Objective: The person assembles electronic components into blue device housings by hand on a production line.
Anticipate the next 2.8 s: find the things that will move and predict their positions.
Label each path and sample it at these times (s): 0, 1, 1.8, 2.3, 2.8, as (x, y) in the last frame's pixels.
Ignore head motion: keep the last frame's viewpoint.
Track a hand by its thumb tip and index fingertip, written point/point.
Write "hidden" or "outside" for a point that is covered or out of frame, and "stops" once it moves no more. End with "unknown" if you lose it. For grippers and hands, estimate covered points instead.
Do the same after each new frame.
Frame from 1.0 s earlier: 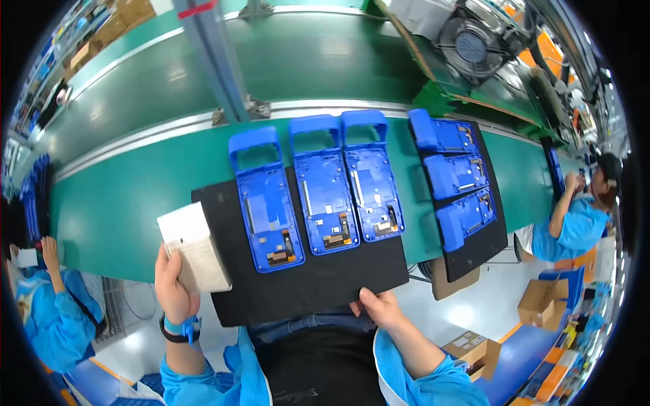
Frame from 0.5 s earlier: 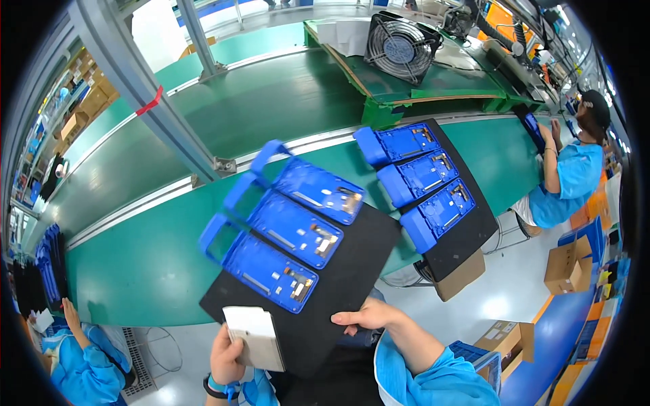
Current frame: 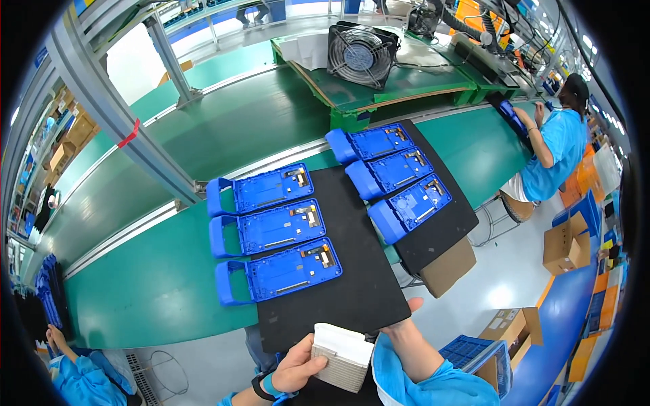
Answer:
black tray with three blue device housings: (310, 254) (286, 239) (230, 254) stops
white and beige adhesive strip sheets: (341, 357) (270, 340) (99, 340) (130, 291) (169, 235)
left hand: (321, 355)/(332, 336) (257, 341)/(267, 327) (106, 340)/(107, 337) (124, 295)/(126, 293) (159, 242)/(157, 232)
right hand: (420, 299)/(365, 280) (416, 268)/(414, 260) (449, 230)/(445, 224) (285, 281)/(302, 269) (179, 245)/(182, 214)

